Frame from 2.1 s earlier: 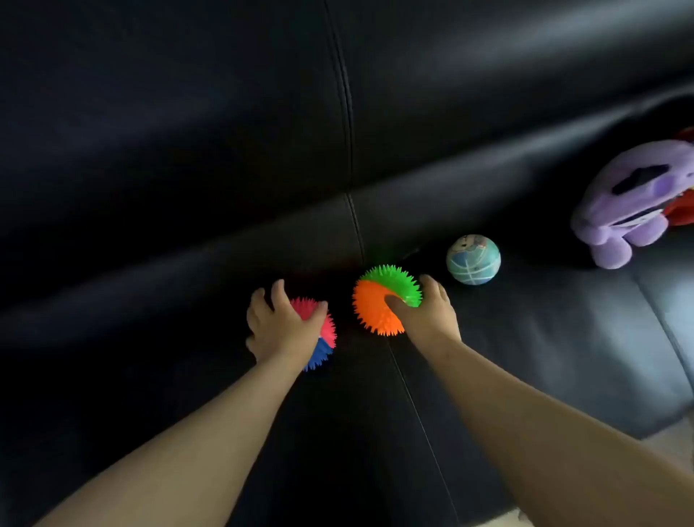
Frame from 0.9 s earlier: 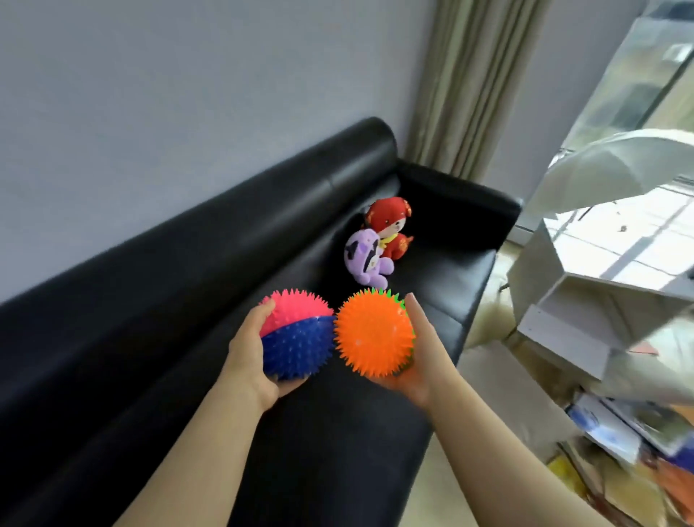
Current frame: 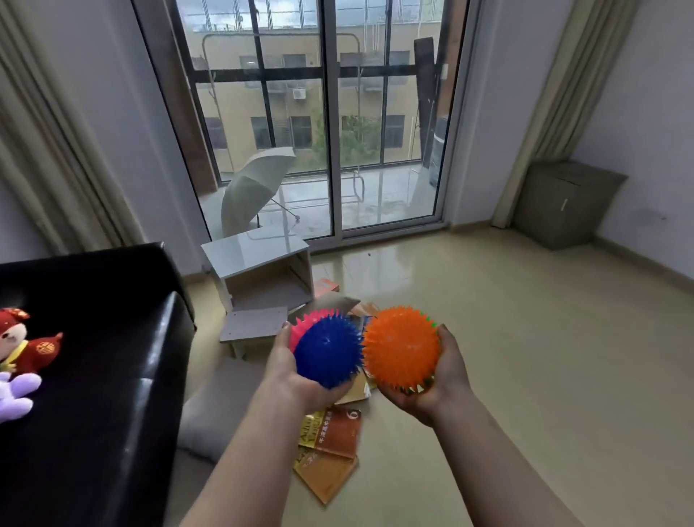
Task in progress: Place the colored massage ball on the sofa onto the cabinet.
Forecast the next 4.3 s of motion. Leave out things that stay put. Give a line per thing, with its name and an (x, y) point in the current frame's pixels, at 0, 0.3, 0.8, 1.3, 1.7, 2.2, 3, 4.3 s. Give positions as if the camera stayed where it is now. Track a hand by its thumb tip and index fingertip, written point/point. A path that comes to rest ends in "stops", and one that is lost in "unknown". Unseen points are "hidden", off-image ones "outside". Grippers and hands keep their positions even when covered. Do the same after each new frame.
pink and blue spiky ball: (325, 348) (430, 309) (480, 222) (528, 197) (562, 172) (564, 140) (573, 135) (573, 162)
orange and green spiky ball: (401, 348) (504, 312) (557, 227) (580, 194) (605, 174) (597, 141) (595, 140) (585, 163)
left hand: (305, 315)/(329, 341) (411, 283)/(429, 305) (471, 205)/(476, 222) (522, 183)/(524, 196) (555, 165)/(561, 172) (559, 132)/(563, 141) (570, 125)/(568, 137) (572, 159)/(563, 160)
right hand: (432, 319)/(406, 340) (537, 285)/(507, 308) (583, 207)/(558, 228) (600, 179)/(584, 196) (623, 162)/(606, 177) (610, 132)/(599, 140) (605, 131)/(596, 141) (586, 161)/(586, 162)

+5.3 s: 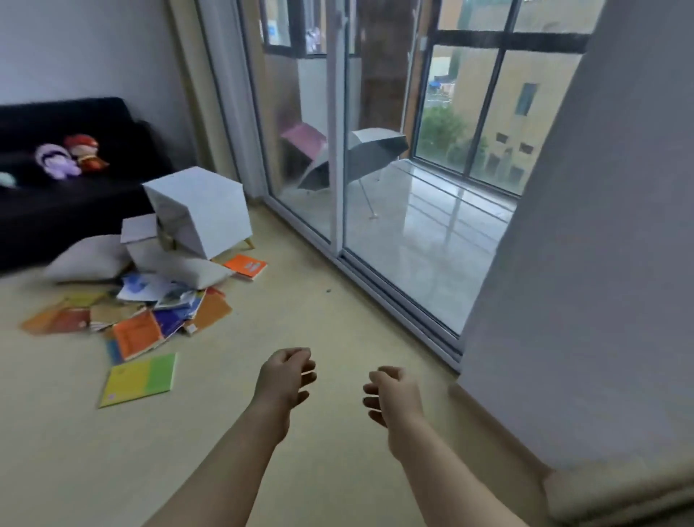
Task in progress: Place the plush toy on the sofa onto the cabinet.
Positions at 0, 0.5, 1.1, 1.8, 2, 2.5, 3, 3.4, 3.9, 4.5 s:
purple plush toy: (56, 162) (56, 162) (56, 162) (56, 162) (56, 162) (56, 162) (56, 162) (56, 162) (50, 163) (37, 164)
left hand: (307, 349)/(313, 353) (153, 270)/(156, 270) (4, 229)/(6, 227) outside outside outside outside (3, 131)/(5, 133) (32, 146)/(29, 143) (23, 144)/(27, 147)
right hand: (372, 377)/(373, 372) (213, 270)/(211, 269) (72, 225)/(65, 223) outside outside outside outside (25, 136)/(27, 138) (54, 136)/(58, 129) (58, 141)/(59, 143)

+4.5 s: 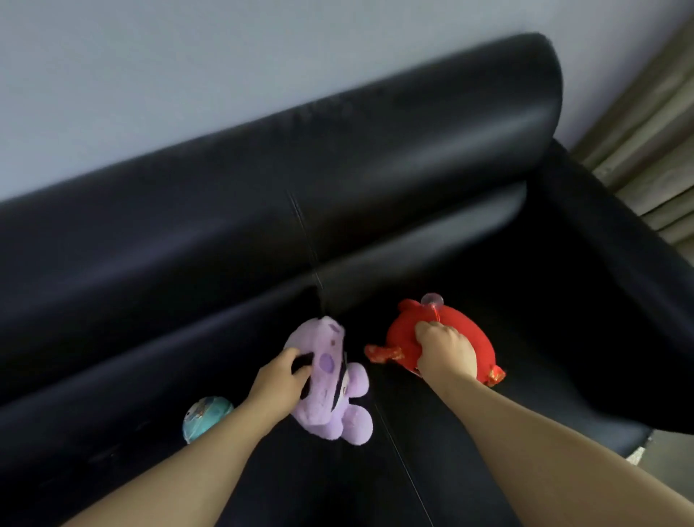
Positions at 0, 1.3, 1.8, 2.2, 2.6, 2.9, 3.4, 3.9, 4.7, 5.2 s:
purple plush toy: (325, 380) (241, 472) outside outside hidden hidden hidden hidden hidden hidden
red plush dog: (437, 342) (330, 454) outside outside hidden hidden hidden hidden hidden hidden
left hand: (308, 363)/(310, 353) (223, 450)/(224, 443) outside unknown
right hand: (426, 344)/(418, 334) (346, 440)/(341, 429) outside unknown

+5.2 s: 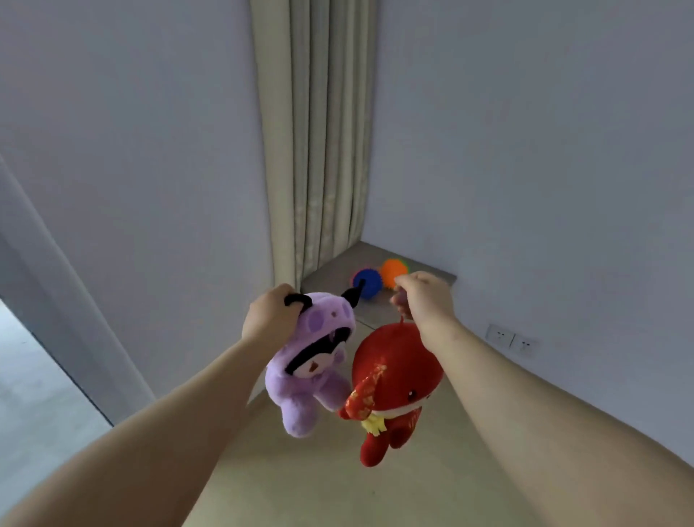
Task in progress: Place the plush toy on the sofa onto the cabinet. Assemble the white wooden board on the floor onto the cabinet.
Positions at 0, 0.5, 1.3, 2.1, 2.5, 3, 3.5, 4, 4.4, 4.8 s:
purple plush toy: (310, 356) (334, 243) (351, 215) (357, 212) (361, 218) (367, 224) (367, 222) (371, 225) (371, 225) hidden
red plush dog: (393, 382) (414, 210) (413, 187) (410, 195) (407, 207) (405, 211) (403, 212) (412, 200) (418, 206) hidden
left hand: (299, 296)/(297, 303) (326, 204)/(329, 207) (346, 189)/(346, 194) (350, 188)/(352, 192) (353, 197)/(353, 200) (356, 212)/(358, 215) (363, 216)/(359, 218) (368, 209)/(369, 213) (316, 253)/(313, 253) (204, 501)/(199, 495)
right hand: (398, 281)/(396, 289) (425, 168)/(422, 169) (422, 158)/(421, 162) (418, 169)/(419, 177) (415, 186)/(417, 192) (412, 197)/(414, 199) (411, 202)/(411, 204) (396, 200)/(393, 204) (335, 243)/(337, 241) (232, 431)/(233, 432)

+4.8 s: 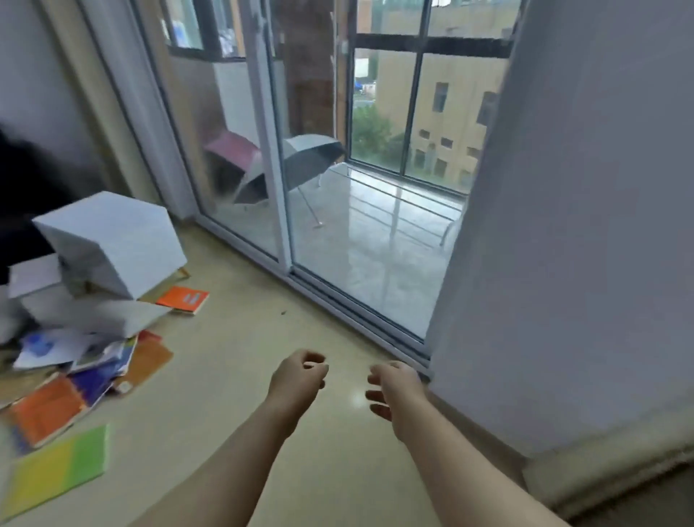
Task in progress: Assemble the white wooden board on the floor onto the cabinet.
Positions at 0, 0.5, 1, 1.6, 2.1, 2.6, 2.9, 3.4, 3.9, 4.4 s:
white open-front cabinet: (112, 243) (112, 243) (112, 243) (112, 243) (112, 243) (112, 243) (112, 243) (118, 243) (134, 228) (146, 218)
left hand: (324, 365)/(328, 360) (15, 364)/(23, 359) outside outside outside outside (43, 217)/(45, 218) (71, 237)/(68, 240) (88, 213)/(87, 214) (109, 202)/(109, 202)
right hand: (374, 371)/(371, 371) (97, 341)/(92, 341) outside outside outside (4, 210)/(3, 211) (75, 219)/(90, 222) (81, 238)/(119, 230) (101, 217)/(133, 214) (122, 206)/(152, 201)

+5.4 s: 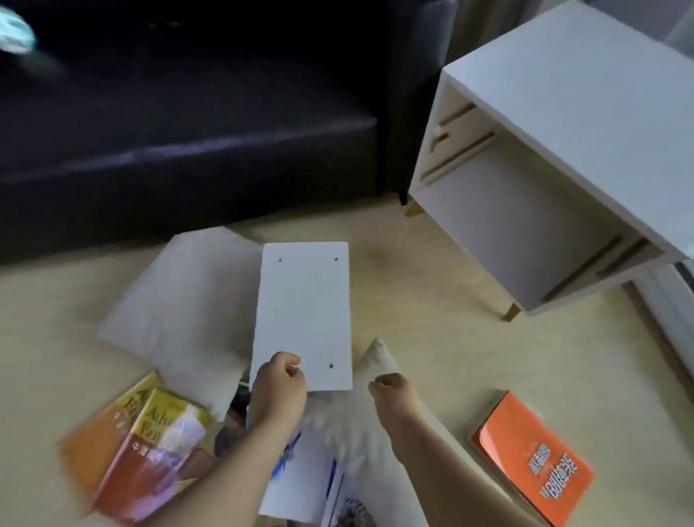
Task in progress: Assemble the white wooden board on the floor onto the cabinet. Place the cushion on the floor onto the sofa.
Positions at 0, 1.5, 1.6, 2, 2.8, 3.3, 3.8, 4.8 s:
small white wooden board with legs: (304, 315) (429, 271) (435, 285) (429, 306) (359, 316) stops
left hand: (290, 370)/(299, 358) (387, 266)/(398, 299) (395, 285)/(401, 315) (404, 320)/(406, 339) (336, 337)/(338, 342) (275, 369)/(271, 375) outside outside
right hand: (376, 385)/(375, 389) (515, 309)/(527, 284) (526, 331)/(535, 311) (500, 389)/(501, 376) (388, 382)/(388, 363) (343, 387)/(341, 395) outside outside

